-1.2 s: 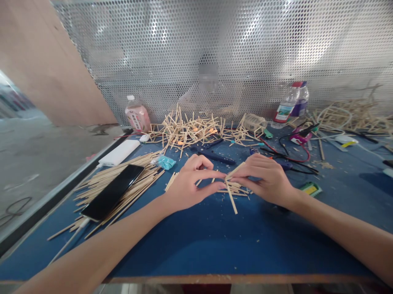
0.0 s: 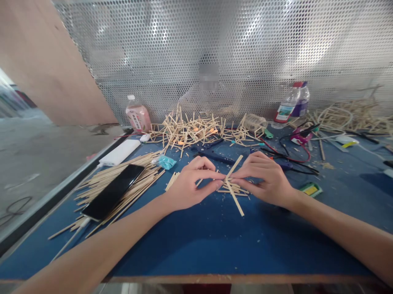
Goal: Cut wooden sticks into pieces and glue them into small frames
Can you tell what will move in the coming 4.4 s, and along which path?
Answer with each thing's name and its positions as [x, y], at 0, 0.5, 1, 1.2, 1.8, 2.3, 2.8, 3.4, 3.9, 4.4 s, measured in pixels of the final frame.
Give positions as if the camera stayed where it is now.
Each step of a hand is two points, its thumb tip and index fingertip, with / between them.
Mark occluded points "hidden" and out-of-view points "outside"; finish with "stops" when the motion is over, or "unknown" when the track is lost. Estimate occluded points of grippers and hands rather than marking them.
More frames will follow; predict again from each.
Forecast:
three-pronged glued wooden stick frame: [227, 179] [225, 181] [226, 176] [226, 171] [230, 179] [234, 176] [228, 169] [226, 174] stops
left hand: [221, 183]/[227, 180] [222, 183]/[225, 180] [220, 180]/[227, 177] [217, 178]/[227, 173] [218, 180]/[228, 180] [216, 174]/[221, 173] [225, 179]/[222, 174] [225, 180]/[223, 178] stops
right hand: [233, 180]/[233, 181] [232, 181]/[232, 182] [234, 178]/[231, 178] [234, 173]/[231, 169] [238, 179]/[234, 163] [241, 176]/[238, 166] [235, 173]/[233, 174] [231, 180]/[231, 178] [232, 184]/[232, 183] [232, 182]/[231, 180]

